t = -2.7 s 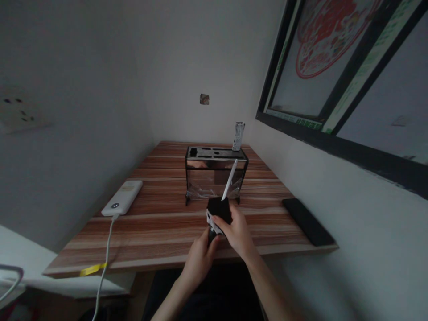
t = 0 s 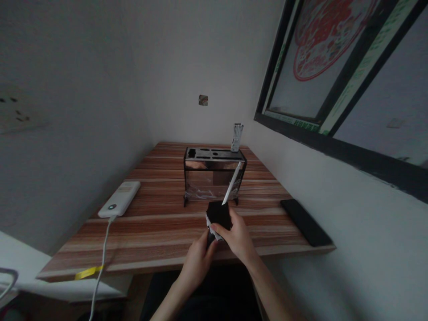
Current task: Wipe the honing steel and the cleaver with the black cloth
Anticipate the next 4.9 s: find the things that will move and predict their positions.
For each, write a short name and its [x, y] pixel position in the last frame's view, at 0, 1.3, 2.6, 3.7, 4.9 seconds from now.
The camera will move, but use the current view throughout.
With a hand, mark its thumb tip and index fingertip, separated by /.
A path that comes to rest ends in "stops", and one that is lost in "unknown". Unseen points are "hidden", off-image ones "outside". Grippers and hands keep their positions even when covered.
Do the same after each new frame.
honing steel with black handle: [222, 206] [225, 209] [224, 208] [232, 215] [223, 205]
black cloth with white trim: [218, 217] [243, 173] [219, 219] [249, 190] [237, 217]
right hand: [211, 224]/[215, 211] [239, 171]/[238, 169] [213, 226]/[215, 211] [246, 190]/[246, 188] [242, 211]/[239, 208]

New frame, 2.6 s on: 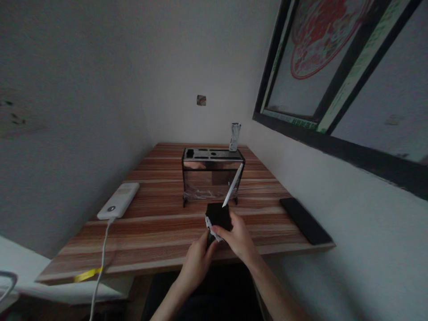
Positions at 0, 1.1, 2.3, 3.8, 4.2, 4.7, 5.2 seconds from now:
honing steel with black handle: [223, 208] [231, 214] [222, 205] [225, 215] stops
black cloth with white trim: [218, 218] [247, 190] [236, 216] [220, 224] [221, 224] [225, 215] [240, 191]
left hand: [215, 240]/[218, 233] [219, 243]/[221, 239] [211, 239]/[211, 237] [216, 244]/[217, 248] [214, 244]/[218, 248] [217, 240]/[218, 246] [217, 241]/[219, 243]
right hand: [212, 226]/[214, 211] [244, 189]/[244, 187] [241, 211]/[238, 207] [214, 229]/[216, 218] [216, 226]/[217, 217] [221, 213]/[221, 209] [238, 187]/[237, 187]

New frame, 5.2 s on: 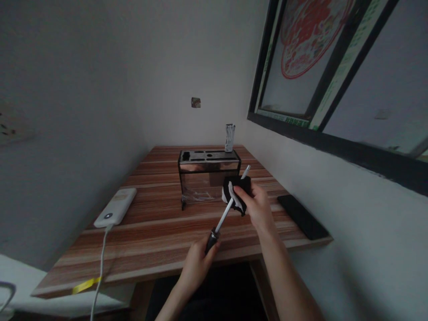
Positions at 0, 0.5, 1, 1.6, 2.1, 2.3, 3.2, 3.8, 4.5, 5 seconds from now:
honing steel with black handle: [225, 213] [227, 212] [225, 213] [218, 207] [218, 209] [219, 210] [223, 213] [227, 212] [224, 211] [219, 205]
black cloth with white trim: [237, 191] [246, 176] [241, 178] [217, 211] [214, 221] [216, 222] [236, 187] [251, 170] [238, 182] [220, 206]
right hand: [234, 187]/[234, 188] [247, 168]/[243, 169] [242, 171]/[239, 177] [211, 214]/[212, 205] [208, 227]/[210, 215] [210, 225]/[212, 215] [231, 184]/[232, 183] [248, 163]/[249, 164] [235, 178]/[235, 178] [215, 205]/[215, 201]

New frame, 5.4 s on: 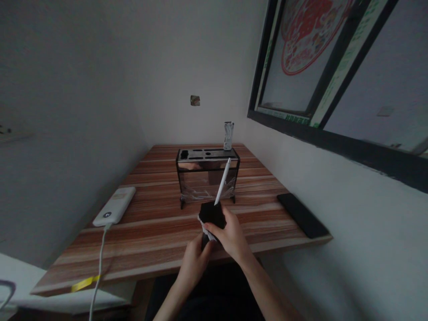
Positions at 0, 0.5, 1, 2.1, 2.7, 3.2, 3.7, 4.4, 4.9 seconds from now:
honing steel with black handle: [215, 205] [220, 206] [222, 209] [226, 210] [219, 207] [219, 207] [221, 208] [224, 213] [228, 213]
black cloth with white trim: [211, 217] [217, 216] [229, 195] [245, 174] [219, 211] [216, 219] [218, 218] [238, 187] [250, 175]
right hand: [205, 224]/[207, 209] [209, 219]/[213, 209] [223, 194]/[225, 191] [244, 166]/[243, 169] [212, 210]/[214, 204] [208, 226]/[212, 211] [212, 219]/[214, 210] [234, 185]/[234, 184] [250, 168]/[248, 170]

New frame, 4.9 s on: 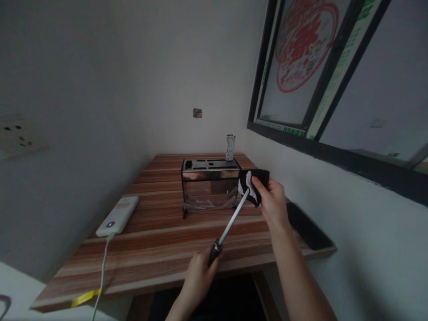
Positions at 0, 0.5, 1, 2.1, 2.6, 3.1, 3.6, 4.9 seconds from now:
honing steel with black handle: [231, 223] [227, 224] [223, 218] [226, 223] [229, 222] [228, 223] [221, 222] [226, 223]
black cloth with white trim: [253, 185] [241, 197] [221, 229] [234, 210] [248, 190] [251, 182] [226, 211] [231, 213]
right hand: [252, 178]/[251, 180] [240, 192]/[238, 193] [215, 233]/[217, 222] [228, 211]/[229, 206] [244, 188]/[244, 186] [249, 177]/[248, 177] [222, 211]/[223, 208] [226, 213]/[227, 208]

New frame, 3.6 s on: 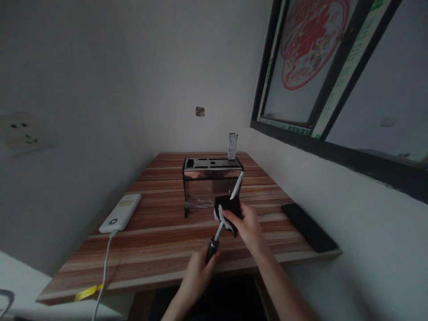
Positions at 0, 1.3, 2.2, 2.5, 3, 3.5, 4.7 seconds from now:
honing steel with black handle: [222, 222] [227, 222] [234, 221] [231, 224] [223, 220] [226, 221] [230, 224]
black cloth with white trim: [227, 211] [232, 213] [259, 181] [252, 187] [226, 220] [222, 232] [244, 203]
left hand: [218, 251]/[219, 256] [219, 252]/[220, 259] [220, 254]/[220, 261] [220, 254]/[218, 265] [218, 251]/[220, 257] [218, 254]/[219, 262] [221, 253]/[219, 264]
right hand: [223, 210]/[224, 208] [226, 213]/[228, 207] [255, 178]/[255, 175] [248, 185]/[248, 182] [219, 221]/[221, 214] [214, 238]/[219, 222] [240, 201]/[240, 199]

